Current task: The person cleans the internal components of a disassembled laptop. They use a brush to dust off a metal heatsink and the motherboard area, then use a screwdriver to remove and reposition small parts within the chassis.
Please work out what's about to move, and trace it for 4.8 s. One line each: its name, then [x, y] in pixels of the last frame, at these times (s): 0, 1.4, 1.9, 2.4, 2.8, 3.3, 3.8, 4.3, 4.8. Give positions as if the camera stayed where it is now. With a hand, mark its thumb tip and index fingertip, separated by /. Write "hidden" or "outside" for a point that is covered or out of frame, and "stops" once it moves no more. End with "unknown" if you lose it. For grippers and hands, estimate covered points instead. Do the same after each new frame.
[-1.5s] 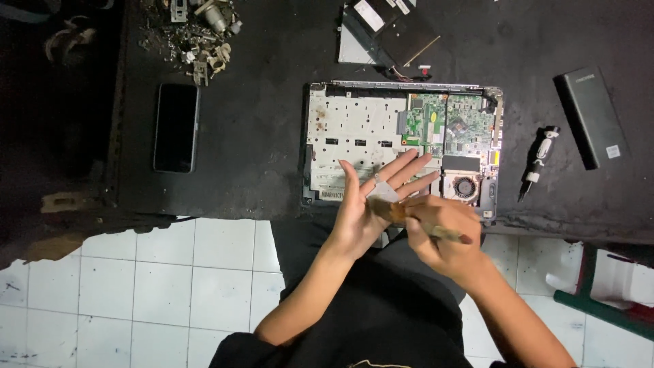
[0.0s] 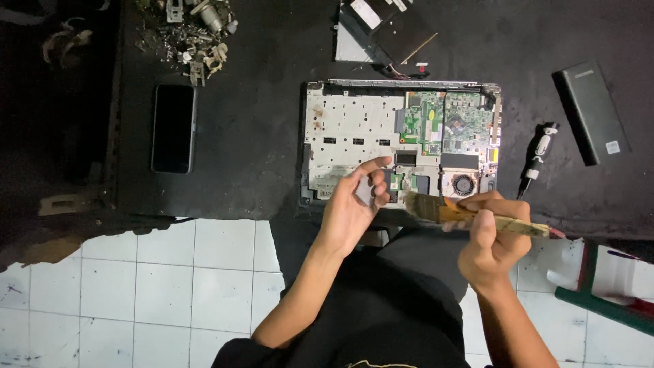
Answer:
wooden-handled paintbrush: [472, 218] [611, 149] [568, 147] [562, 164] stops
small silver metal heatsink: [365, 190] [391, 211] [401, 203] [443, 170] [459, 121] [448, 126] [452, 123] stops
left hand: [356, 169]/[387, 159] [388, 200]/[392, 203] [416, 216]/[418, 189] [451, 181]/[462, 147] [453, 132]/[459, 102] [451, 133]/[452, 97] [450, 130]/[453, 101] [448, 130]/[451, 100] [448, 125]/[450, 95]
right hand: [487, 208]/[475, 214] [597, 156]/[597, 161] [566, 153]/[579, 136] [462, 180]/[461, 161] [479, 124]/[481, 108] [471, 123]/[472, 110] [475, 121]/[474, 106] [473, 122]/[477, 107] [525, 153]/[558, 164]

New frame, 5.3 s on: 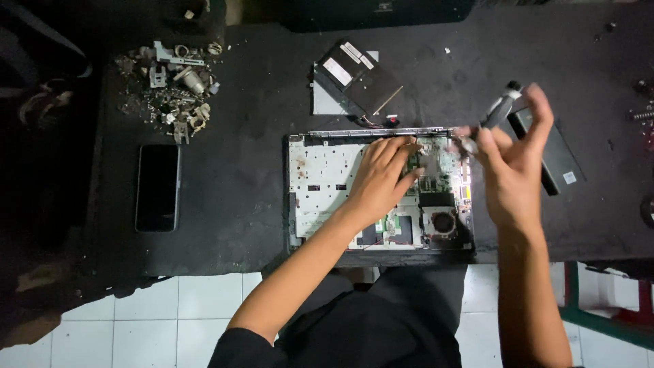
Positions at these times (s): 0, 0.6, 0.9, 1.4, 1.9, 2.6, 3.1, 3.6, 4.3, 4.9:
black and white screwdriver: [493, 119] [388, 56] [395, 54] [413, 54] [485, 157] [504, 163] [540, 172] [498, 167] [509, 178] [509, 178]
left hand: [420, 173]/[418, 146] [419, 175]/[405, 156] [419, 174]/[410, 151] [418, 172]/[415, 155] [440, 179]/[441, 154] [436, 172]/[442, 164] [430, 169]/[429, 165] [420, 155]/[417, 154] [368, 92]/[363, 92] [359, 90]/[359, 87]
right hand: [475, 135]/[529, 97] [378, 65]/[409, 34] [381, 65]/[418, 35] [402, 58]/[451, 31] [484, 155]/[519, 148] [479, 161]/[523, 151] [492, 168]/[564, 146] [469, 170]/[481, 155] [427, 179]/[447, 163] [439, 167]/[457, 154]

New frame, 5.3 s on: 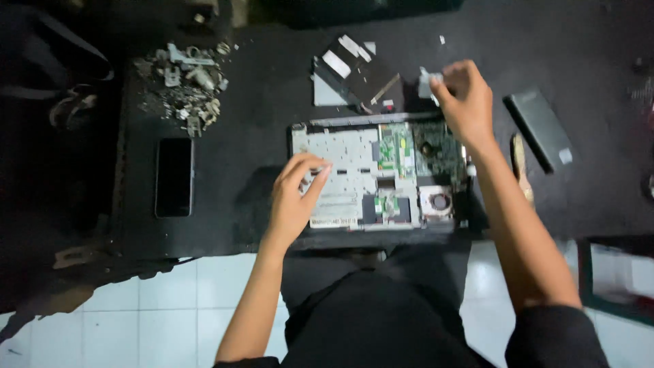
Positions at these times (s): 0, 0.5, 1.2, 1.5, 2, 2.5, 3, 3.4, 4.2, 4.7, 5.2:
black and white screwdriver: [468, 162] [468, 162] [506, 131] [565, 138] [566, 150] [543, 151] [537, 155] [548, 151] [542, 162] stops
left hand: [328, 169]/[332, 165] [312, 211]/[316, 207] [346, 190]/[353, 185] [347, 189]/[354, 185] stops
right hand: [433, 79]/[446, 75] [549, 164]/[557, 161] [474, 148]/[478, 117] [525, 160]/[543, 126] [500, 180]/[565, 163] [479, 180]/[527, 169] [479, 187]/[521, 176] [479, 183]/[525, 170] [477, 186]/[530, 182] stops

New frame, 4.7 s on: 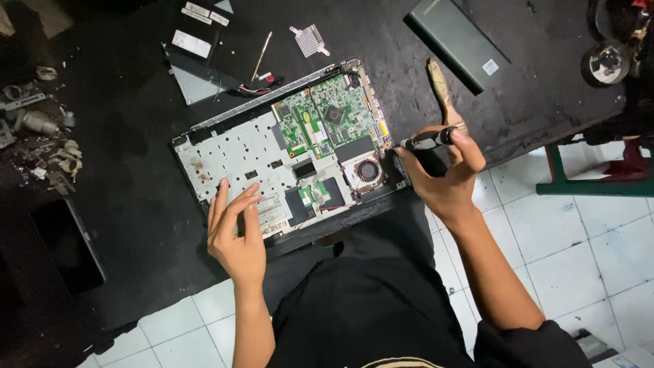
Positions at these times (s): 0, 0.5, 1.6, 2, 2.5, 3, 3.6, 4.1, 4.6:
black and white screwdriver: [427, 140] [422, 144] [414, 148] [433, 141] [469, 140] [488, 165] [467, 198] [591, 197] [515, 184]
left hand: [250, 198]/[263, 197] [251, 200]/[262, 200] [249, 215]/[248, 194] [281, 206]/[281, 195] [368, 183]/[372, 168] [401, 185]/[407, 182] [236, 46]/[238, 45] [245, 47]/[243, 43] [231, 88]/[238, 79]
right hand: [400, 148]/[450, 131] [398, 151]/[447, 137] [395, 152]/[437, 133] [410, 153]/[455, 139] [438, 144]/[516, 132] [458, 167]/[550, 154] [439, 202]/[506, 187] [579, 198]/[571, 184] [499, 189]/[563, 177]

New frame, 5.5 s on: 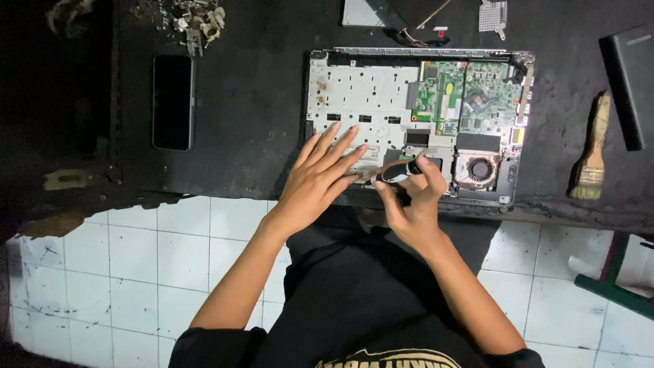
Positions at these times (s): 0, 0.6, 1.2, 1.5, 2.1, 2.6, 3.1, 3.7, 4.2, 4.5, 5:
black and white screwdriver: [399, 171] [392, 179] [399, 178] [401, 178] [400, 177] [408, 173] [396, 176] [362, 190] [366, 183] [367, 187] [368, 189]
right hand: [386, 185]/[422, 157] [378, 188]/[410, 164] [382, 187]/[417, 163] [382, 188]/[418, 162] [383, 187]/[419, 162] [382, 189]/[420, 164] [383, 190]/[407, 172] [366, 201]/[344, 194] [365, 192]/[348, 184] [362, 192]/[351, 186] [363, 194]/[359, 191]

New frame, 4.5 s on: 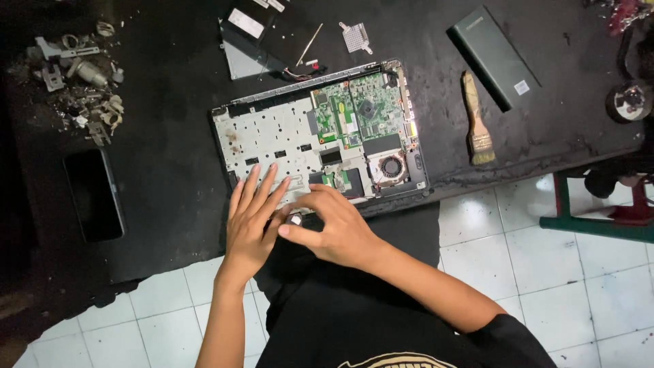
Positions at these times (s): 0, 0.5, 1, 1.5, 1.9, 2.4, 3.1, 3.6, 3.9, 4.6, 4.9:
black and white screwdriver: [294, 219] [296, 221] [294, 221] [294, 222] [302, 223] [305, 227] [300, 219] [305, 220] [304, 216] [428, 179] [444, 183]
left hand: [289, 212]/[293, 180] [290, 212]/[293, 179] [289, 212]/[292, 180] [289, 211]/[293, 180] [292, 212]/[296, 177] [288, 212]/[292, 179] [293, 210]/[296, 176] [290, 209]/[290, 177] [285, 206]/[285, 177] [339, 201]/[345, 184] [373, 193]/[377, 191]
right hand: [295, 223]/[275, 225] [297, 225]/[284, 227] [290, 226]/[279, 228] [295, 224]/[279, 228] [290, 236]/[298, 216] [296, 240]/[305, 216] [296, 232]/[305, 218] [300, 232]/[290, 227] [302, 222]/[305, 207] [396, 187]/[478, 162] [412, 186]/[504, 169]

